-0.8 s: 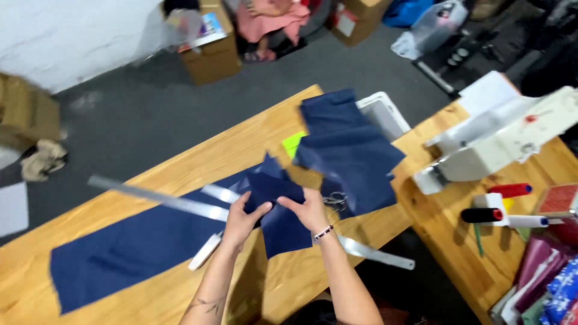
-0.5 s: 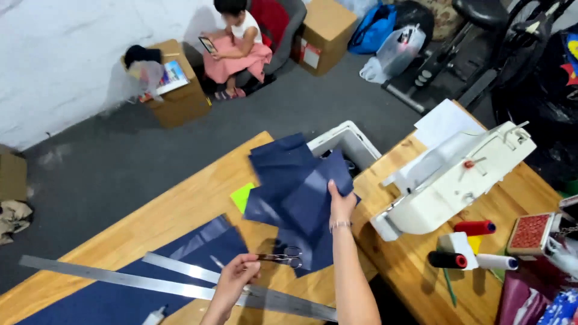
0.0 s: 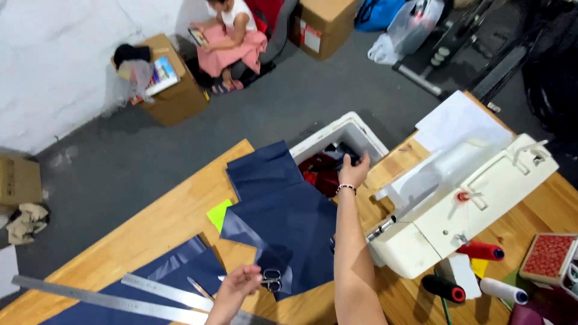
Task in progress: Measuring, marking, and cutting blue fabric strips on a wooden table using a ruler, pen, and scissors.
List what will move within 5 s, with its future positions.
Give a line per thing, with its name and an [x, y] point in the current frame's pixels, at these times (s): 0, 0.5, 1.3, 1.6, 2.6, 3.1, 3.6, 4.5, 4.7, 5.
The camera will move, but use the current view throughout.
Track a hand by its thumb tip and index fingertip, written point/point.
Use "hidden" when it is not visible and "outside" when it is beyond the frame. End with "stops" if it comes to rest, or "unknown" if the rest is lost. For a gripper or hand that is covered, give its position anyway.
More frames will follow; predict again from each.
metal scissors: [259, 280] [258, 280] [245, 283] stops
long steel ruler: [176, 314] [176, 314] [177, 322] [174, 324] [190, 284] [190, 282] [160, 290] stops
shorter steel ruler: [210, 306] [210, 306] [210, 306] [210, 306] [221, 298] [210, 300] [171, 312] stops
pen: [201, 290] [201, 290] [201, 290] [201, 290] [212, 262] [216, 254] [224, 261] stops
small white-gray tool: outside outside outside outside outside outside outside [108, 275] stops
long blue fabric strip: [126, 305] [126, 305] [126, 305] [126, 305] [126, 305] [126, 305] [126, 305] [126, 305] [120, 313] outside
left hand: [260, 278]/[260, 271] [257, 281]/[256, 272] outside outside outside outside outside [91, 294]/[70, 287] [100, 311]/[73, 303] outside/[84, 323]
right hand: [349, 155]/[366, 153] [308, 199]/[310, 192] outside outside [211, 279]/[207, 272] [212, 264]/[212, 263] outside outside [159, 300]/[160, 298] [152, 254]/[150, 252]

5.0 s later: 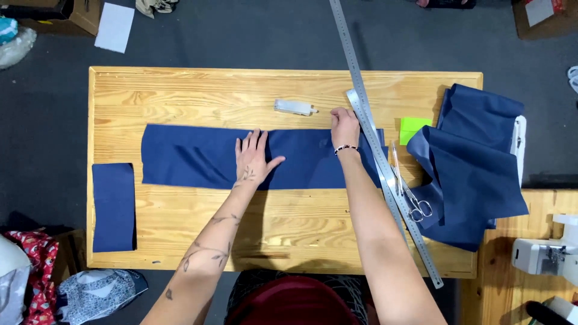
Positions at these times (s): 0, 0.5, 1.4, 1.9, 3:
long blue fabric strip: [262, 158] [267, 191] [277, 194] [275, 198] [279, 201]
small blue fabric rectangle: [114, 207] [114, 207] [103, 209] [102, 145] [106, 138]
left hand: [285, 159]/[266, 132] [278, 193]/[259, 169] [130, 225]/[105, 232] [138, 163]/[117, 162] [195, 230]/[198, 216]
right hand: [333, 115]/[333, 113] [350, 181]/[361, 167] [351, 178]/[368, 164] unknown

